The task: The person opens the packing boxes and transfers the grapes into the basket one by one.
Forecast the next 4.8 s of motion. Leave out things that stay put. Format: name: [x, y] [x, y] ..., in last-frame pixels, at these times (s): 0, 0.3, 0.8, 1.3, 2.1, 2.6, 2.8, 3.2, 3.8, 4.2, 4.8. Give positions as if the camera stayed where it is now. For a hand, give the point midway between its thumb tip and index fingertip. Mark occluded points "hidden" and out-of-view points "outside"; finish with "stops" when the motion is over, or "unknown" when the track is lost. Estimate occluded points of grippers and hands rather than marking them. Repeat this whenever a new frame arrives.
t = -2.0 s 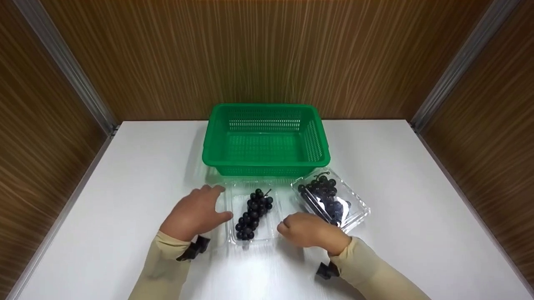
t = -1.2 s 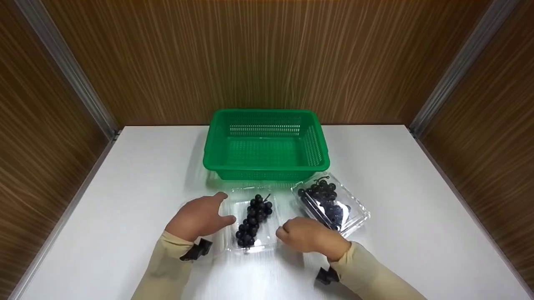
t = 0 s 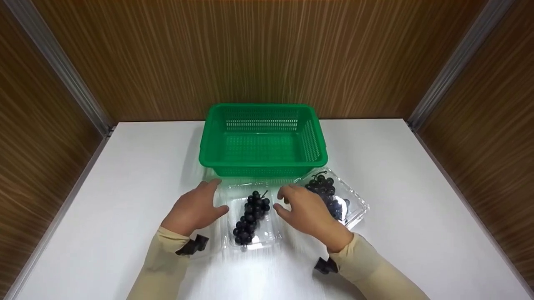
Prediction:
left hand: [228, 191] [229, 193] [228, 206] [235, 199] [236, 206] stops
right hand: [281, 201] [274, 195] [261, 204] [261, 211] [263, 215] [262, 216] [263, 215] [265, 212] [265, 210] [267, 207] [268, 202]

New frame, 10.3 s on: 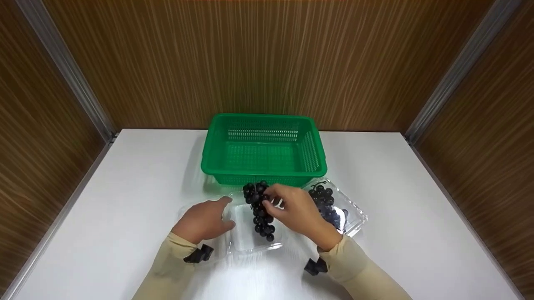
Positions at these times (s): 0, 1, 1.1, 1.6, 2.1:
bunch of dark grapes: [260, 209] [265, 203] [266, 202] [270, 190] [278, 186]
right hand: [269, 198] [275, 191] [276, 190] [282, 180] [285, 172]

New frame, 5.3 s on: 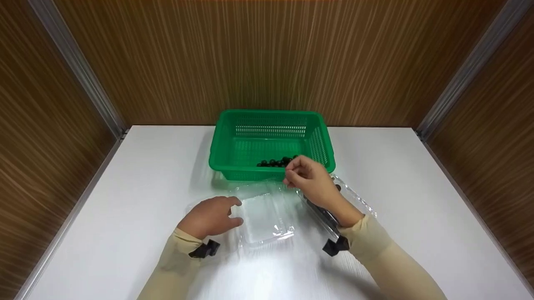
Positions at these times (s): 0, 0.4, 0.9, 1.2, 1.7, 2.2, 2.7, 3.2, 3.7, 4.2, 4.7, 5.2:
open clear plastic clamshell box: [240, 218] [241, 217] [241, 216] [240, 216] [239, 216] [231, 215] [223, 213] [208, 210] stops
closed clear plastic box of grapes: [337, 207] [337, 207] [337, 207] [337, 207] [337, 207] [337, 207] [337, 207] [337, 207] [337, 207] [336, 209] [335, 209] [325, 213]
left hand: [245, 212] [245, 211] [245, 210] [245, 210] [249, 210] [242, 210] [235, 206] [221, 201] [221, 198] [246, 194] [250, 202] [248, 204]
right hand: [291, 170] [300, 177] [306, 182] [307, 189] [303, 195] [302, 196] [303, 196] [303, 196] [312, 192] [324, 193] [326, 194] [318, 198]

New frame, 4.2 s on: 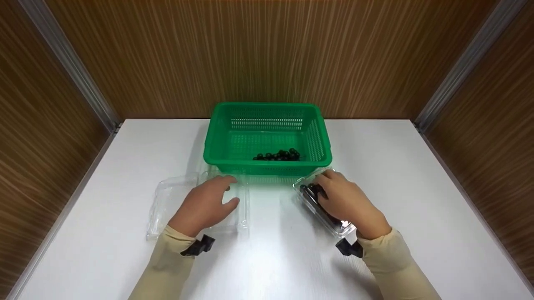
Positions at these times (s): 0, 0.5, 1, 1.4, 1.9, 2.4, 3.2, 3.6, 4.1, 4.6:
closed clear plastic box of grapes: [332, 203] [331, 203] [321, 207] [306, 212] [292, 216] [286, 218] [282, 217] [281, 217] [279, 217] [274, 218]
left hand: [241, 188] [245, 196] [243, 199] [242, 200] [245, 202] [251, 202] [272, 206] [272, 208] [268, 207] [265, 206]
right hand: [320, 187] [323, 188] [314, 192] [304, 194] [292, 204] [290, 205] [290, 210] [286, 210] [284, 210] [279, 210]

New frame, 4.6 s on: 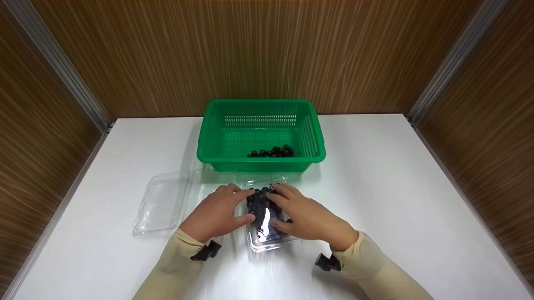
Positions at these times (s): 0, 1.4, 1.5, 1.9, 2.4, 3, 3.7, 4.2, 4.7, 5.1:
left hand: [259, 202] [266, 218] stops
right hand: [274, 206] [294, 182] [295, 183] [297, 185] [289, 189] [290, 189] [292, 189] [292, 186] [293, 190] [304, 228]

